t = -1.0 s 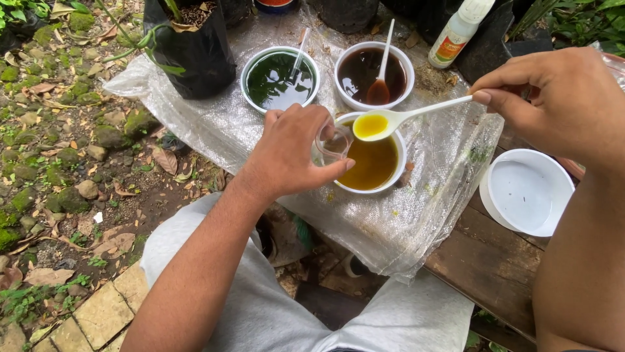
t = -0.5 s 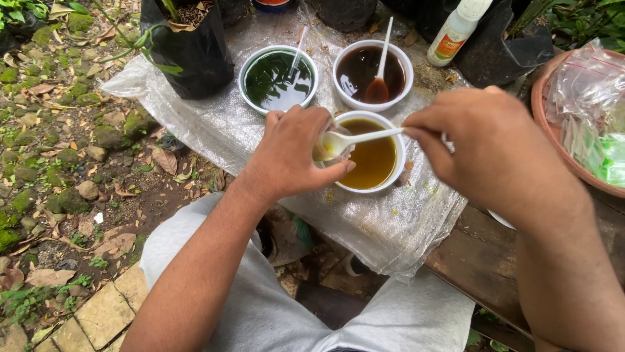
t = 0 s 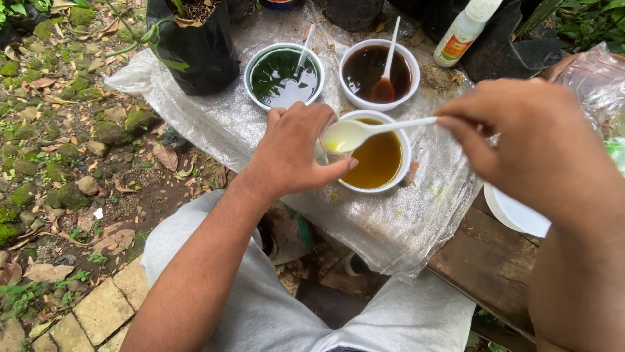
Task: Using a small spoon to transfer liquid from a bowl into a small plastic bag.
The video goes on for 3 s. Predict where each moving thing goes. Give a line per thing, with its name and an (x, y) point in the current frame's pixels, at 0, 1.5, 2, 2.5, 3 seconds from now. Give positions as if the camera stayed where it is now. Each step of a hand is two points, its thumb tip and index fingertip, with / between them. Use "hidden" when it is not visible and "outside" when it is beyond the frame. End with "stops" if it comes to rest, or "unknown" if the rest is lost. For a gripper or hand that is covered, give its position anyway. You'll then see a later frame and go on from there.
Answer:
white plastic spoon: (383, 128) (415, 113) (396, 122) (358, 148) (398, 132)
right hand: (442, 125)/(433, 120) (474, 96)/(471, 95) (456, 104)/(450, 102) (377, 155)/(372, 147) (459, 124)/(459, 121)

